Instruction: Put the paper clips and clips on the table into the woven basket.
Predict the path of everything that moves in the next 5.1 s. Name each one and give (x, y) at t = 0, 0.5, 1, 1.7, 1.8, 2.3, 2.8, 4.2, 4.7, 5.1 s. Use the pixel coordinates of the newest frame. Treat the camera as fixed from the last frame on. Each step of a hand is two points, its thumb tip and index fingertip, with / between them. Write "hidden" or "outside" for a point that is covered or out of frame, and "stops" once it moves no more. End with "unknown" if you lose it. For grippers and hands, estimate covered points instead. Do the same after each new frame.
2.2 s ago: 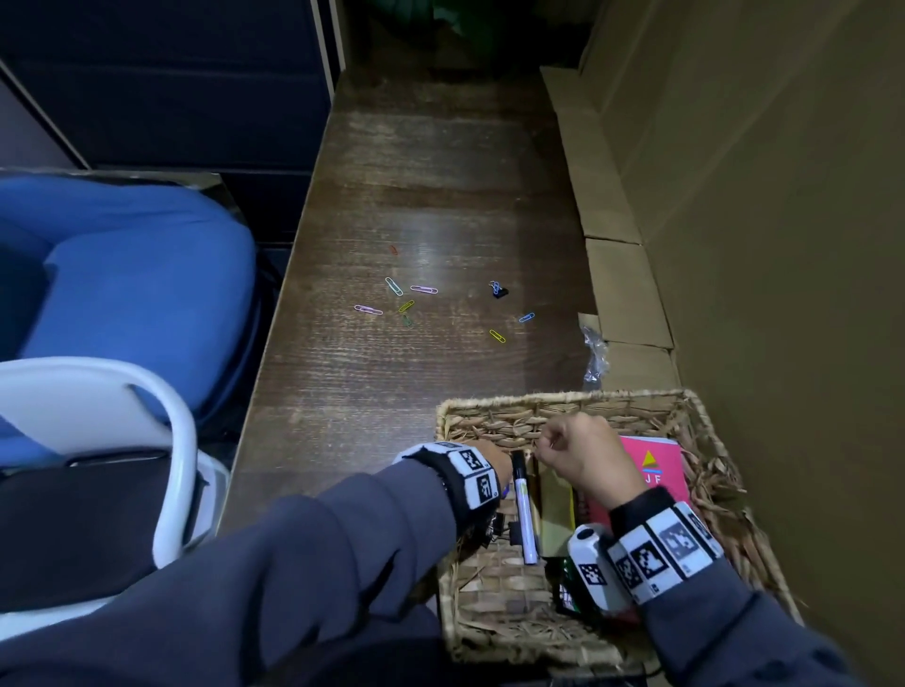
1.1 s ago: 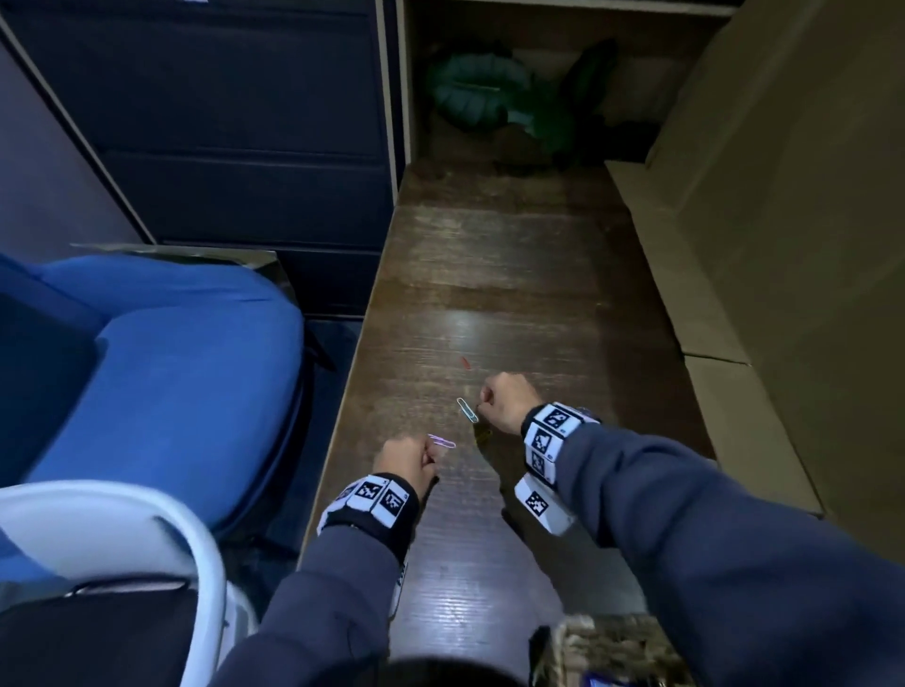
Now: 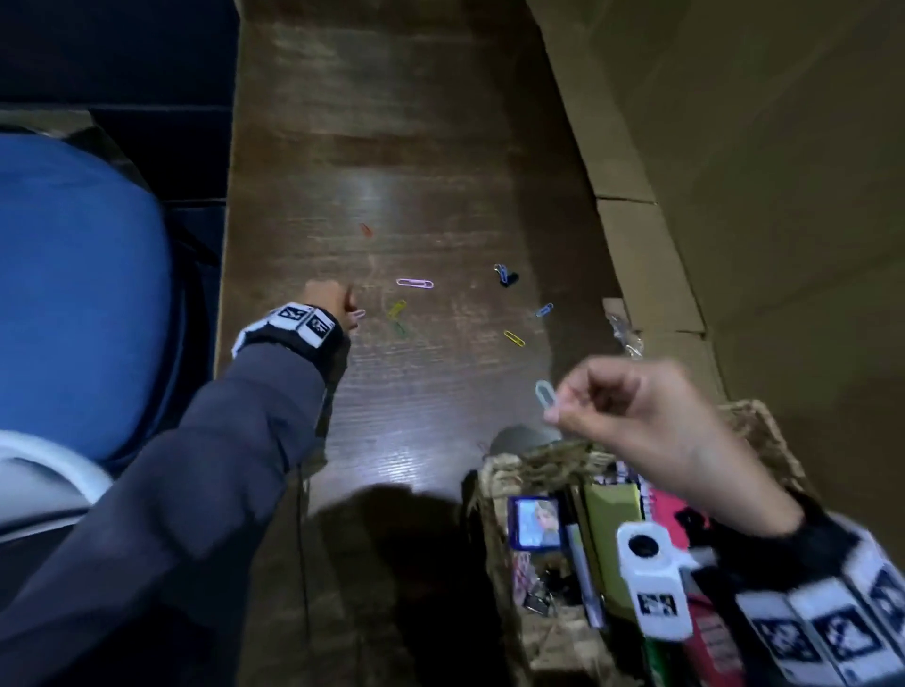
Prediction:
pink paper clip: (358, 314) (474, 431) hidden hidden hidden hidden hidden hidden hidden hidden
red paper clip: (366, 231) (366, 231) (366, 231) (366, 231) (366, 231) (366, 231) (364, 209) hidden hidden hidden
left hand: (359, 315)/(353, 316) (484, 446)/(472, 424) (579, 579)/(570, 582) (512, 450)/(511, 448) (445, 406)/(452, 402) (340, 277)/(341, 270) (351, 206)/(358, 216) (507, 486)/(515, 462) (582, 535)/(563, 515) unknown
right hand: (540, 420)/(558, 425) (544, 563)/(536, 561) (628, 534)/(641, 553) (608, 456)/(622, 478) (565, 365)/(570, 384) (414, 282)/(417, 283) (437, 276)/(441, 284) (538, 557)/(540, 549) (656, 583)/(664, 598) (687, 611)/(705, 632)

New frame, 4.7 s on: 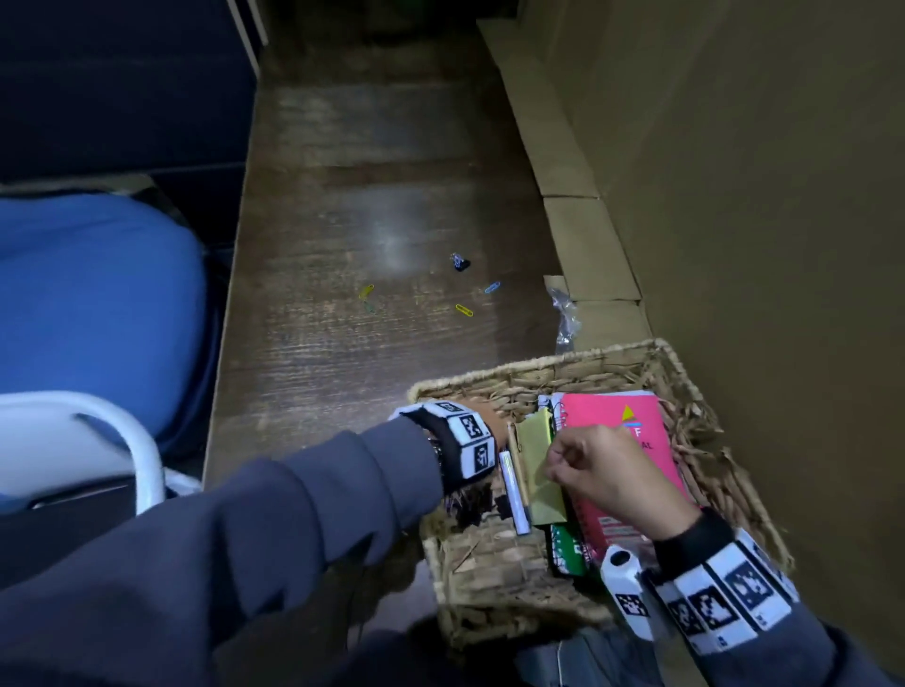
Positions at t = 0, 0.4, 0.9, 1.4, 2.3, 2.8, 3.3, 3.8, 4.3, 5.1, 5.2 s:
yellow paper clip: (366, 292) (366, 292) (366, 292) (359, 287) (450, 319) hidden hidden hidden hidden hidden hidden
green paper clip: (371, 306) (371, 306) (371, 306) (371, 306) (372, 306) (396, 309) hidden hidden hidden hidden hidden
right hand: (547, 471)/(549, 478) (573, 493)/(576, 499) (436, 275)/(437, 282) (368, 291)/(370, 285) (450, 328)/(457, 334) (470, 462)/(469, 472) (514, 439)/(526, 446) (534, 453)/(540, 469) (529, 334)/(527, 344) (499, 281)/(497, 289) (499, 282)/(497, 290)

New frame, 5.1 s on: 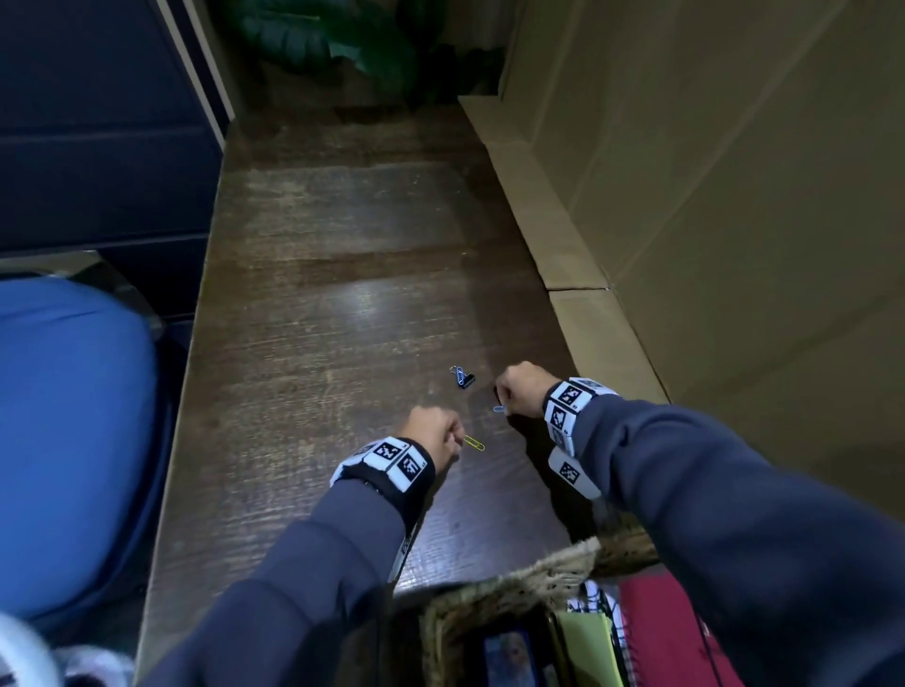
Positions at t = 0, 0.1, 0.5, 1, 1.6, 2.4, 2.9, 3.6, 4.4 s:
yellow paper clip: (474, 443) (475, 444) (479, 443) (487, 518) outside hidden hidden hidden hidden
blue paper clip: (499, 409) (500, 409) (517, 399) hidden hidden hidden hidden hidden hidden
left hand: (453, 440)/(462, 438) (462, 442)/(467, 434) (471, 439)/(476, 435) (469, 427)/(475, 427) outside/(514, 684) (541, 654)/(537, 642) (415, 450)/(428, 446) (411, 413)/(424, 411) (461, 402)/(467, 398)
right hand: (513, 403)/(510, 410) (513, 404)/(509, 411) (526, 402)/(529, 408) outside outside (618, 640)/(623, 663) (472, 381)/(479, 379) (463, 373)/(472, 370) outside

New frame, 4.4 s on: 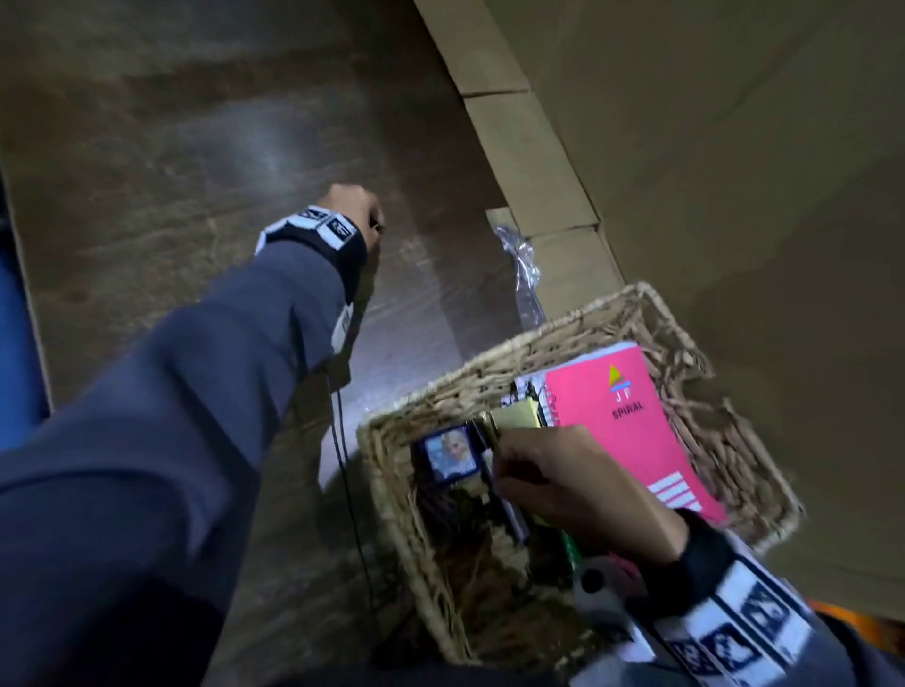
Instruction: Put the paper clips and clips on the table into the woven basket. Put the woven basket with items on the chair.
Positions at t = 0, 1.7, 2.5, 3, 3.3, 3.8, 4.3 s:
woven basket with stationery: (573, 475) (573, 475) (564, 473) (535, 508) (340, 614) outside outside
left hand: (376, 233)/(383, 230) (460, 508)/(449, 509) outside/(468, 612) outside outside unknown
right hand: (496, 487)/(502, 484) (598, 479)/(591, 469) (722, 445)/(720, 428) (718, 465)/(708, 468) unknown

